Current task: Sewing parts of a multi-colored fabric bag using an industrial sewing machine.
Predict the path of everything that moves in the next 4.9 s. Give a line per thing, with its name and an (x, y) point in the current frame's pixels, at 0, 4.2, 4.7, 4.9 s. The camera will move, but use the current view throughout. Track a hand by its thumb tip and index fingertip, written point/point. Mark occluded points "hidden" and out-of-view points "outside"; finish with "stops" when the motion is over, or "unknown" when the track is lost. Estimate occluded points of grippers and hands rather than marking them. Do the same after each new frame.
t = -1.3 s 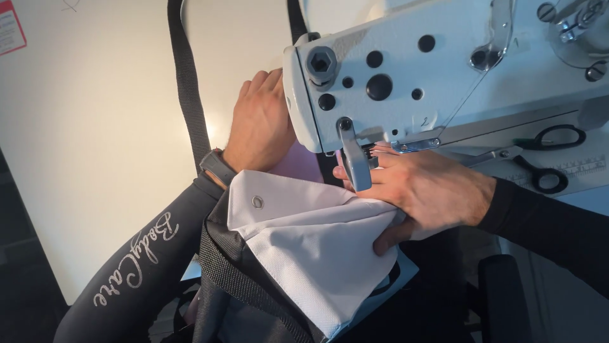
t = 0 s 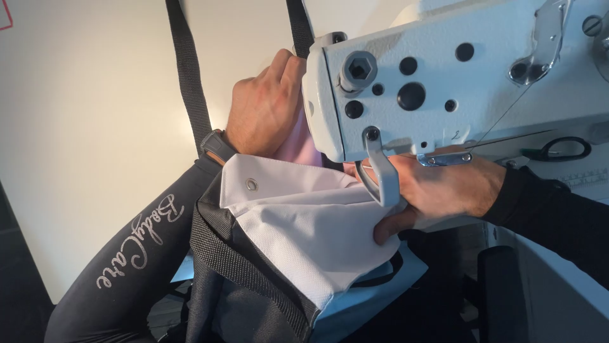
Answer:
multi-colored fabric bag with black straps: (295, 243) (285, 235) (288, 260) (285, 254)
left hand: (295, 80)/(296, 65) (296, 73)/(291, 40) (161, 320)/(165, 285) outside/(178, 294)
right hand: (383, 247)/(348, 169) (513, 190)/(535, 208) (408, 298)/(402, 243) (405, 311)/(403, 268)

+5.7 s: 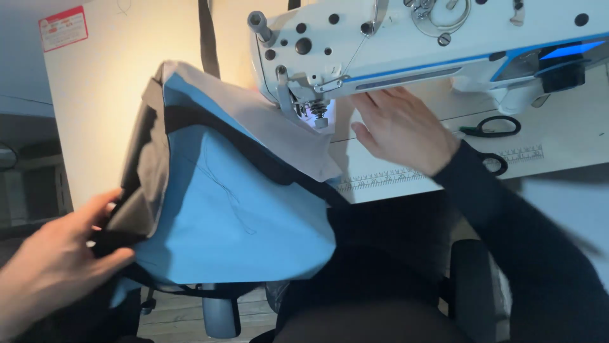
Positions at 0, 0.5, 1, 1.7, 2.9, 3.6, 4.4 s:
multi-colored fabric bag with black straps: (224, 176) (187, 142) (199, 122) (185, 119) (183, 107) (182, 128) (190, 132)
left hand: (128, 251)/(117, 189) (92, 139)/(88, 107) (198, 140)/(182, 108) (277, 173)/(281, 154) (296, 106)/(290, 105) (280, 135)/(266, 107) (302, 142)/(263, 111)
right hand: (355, 127)/(350, 94) (354, 108)/(340, 97) (340, 126)/(346, 104) (351, 104)/(348, 101) (329, 104)/(329, 94) (339, 113)/(361, 100) (344, 104)/(361, 85)

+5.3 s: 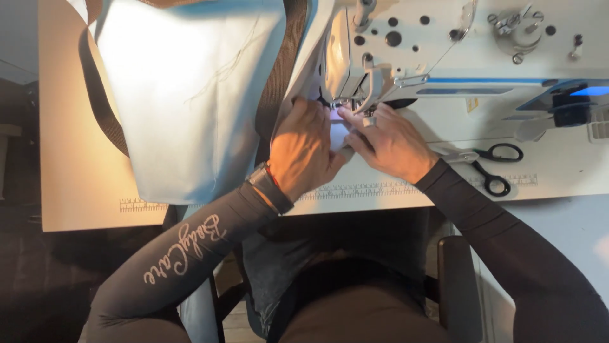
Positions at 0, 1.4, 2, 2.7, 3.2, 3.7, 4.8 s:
multi-colored fabric bag with black straps: (209, 95) (209, 88) (215, 94) (221, 103) (216, 103) stops
left hand: (344, 155)/(319, 119) (344, 149)/(318, 121) (347, 154)/(332, 106) (355, 159)/(331, 115) stops
right hand: (349, 137)/(341, 109) (355, 142)/(383, 130) (343, 143)/(350, 108) (498, 173)/(527, 148) (501, 167)/(515, 147) (503, 167)/(514, 146) (495, 173)/(544, 140)

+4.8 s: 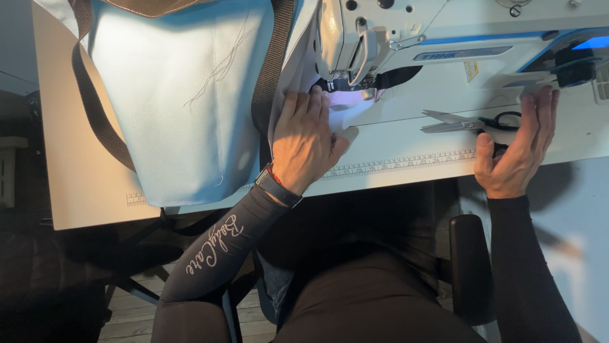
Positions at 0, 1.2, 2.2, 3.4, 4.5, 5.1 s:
multi-colored fabric bag with black straps: (198, 95) (202, 93) (203, 96) (197, 97) (188, 98) (221, 62)
left hand: (344, 134)/(318, 94) (344, 137)/(322, 95) (349, 131)/(322, 92) (341, 142)/(321, 100) (329, 153)/(313, 106) (236, 98)/(193, 38)
right hand: (482, 134)/(527, 96) (492, 129)/(508, 110) (487, 134)/(523, 103) (490, 131)/(517, 104) (373, 106)/(379, 89) (368, 111)/(375, 103)

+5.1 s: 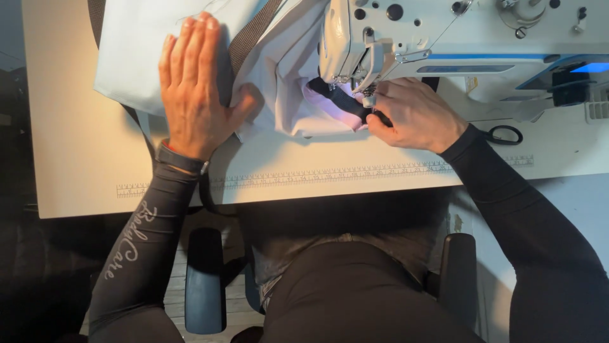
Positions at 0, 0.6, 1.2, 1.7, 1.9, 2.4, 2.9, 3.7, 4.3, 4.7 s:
multi-colored fabric bag with black straps: (233, 57) (230, 38) (285, 4) outside (271, 28) (270, 29) (260, 35) (255, 52) (261, 50) (288, 41)
left hand: (245, 94)/(208, 31) (183, 58)/(170, 62) outside unknown
right hand: (374, 119)/(381, 112) (360, 117)/(365, 106) (359, 123)/(355, 106) (357, 121)/(353, 110) (380, 117)/(379, 110) (365, 118)/(364, 101) (351, 126)/(342, 103) (398, 41)/(377, 45) (384, 70)/(388, 92) (395, 121)/(404, 141)

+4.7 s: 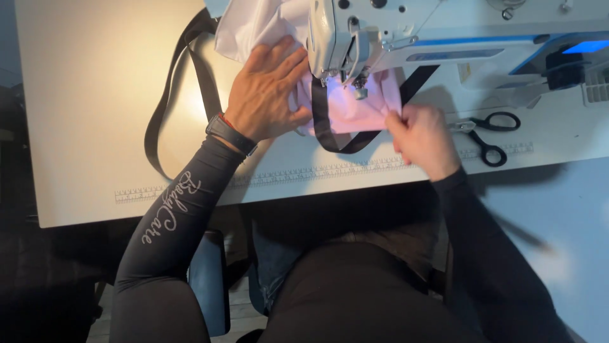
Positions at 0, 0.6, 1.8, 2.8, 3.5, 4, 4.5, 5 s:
multi-colored fabric bag with black straps: (281, 43) (260, 55) (257, 44) (263, 42) (263, 41) (266, 38) (267, 37) (276, 20)
left hand: (308, 110)/(305, 51) (322, 145)/(300, 81) (316, 177)/(316, 130) (314, 183)/(317, 136) (317, 104)/(304, 65) (319, 108)/(300, 60) (319, 115)/(309, 66) (325, 122)/(311, 65)
right hand: (389, 114)/(398, 133) (336, 130)/(335, 111) (327, 132)/(318, 105) (331, 134)/(320, 112) (331, 137)/(322, 117) (329, 140)/(326, 121) (332, 149)/(325, 131) (327, 156)/(328, 133)

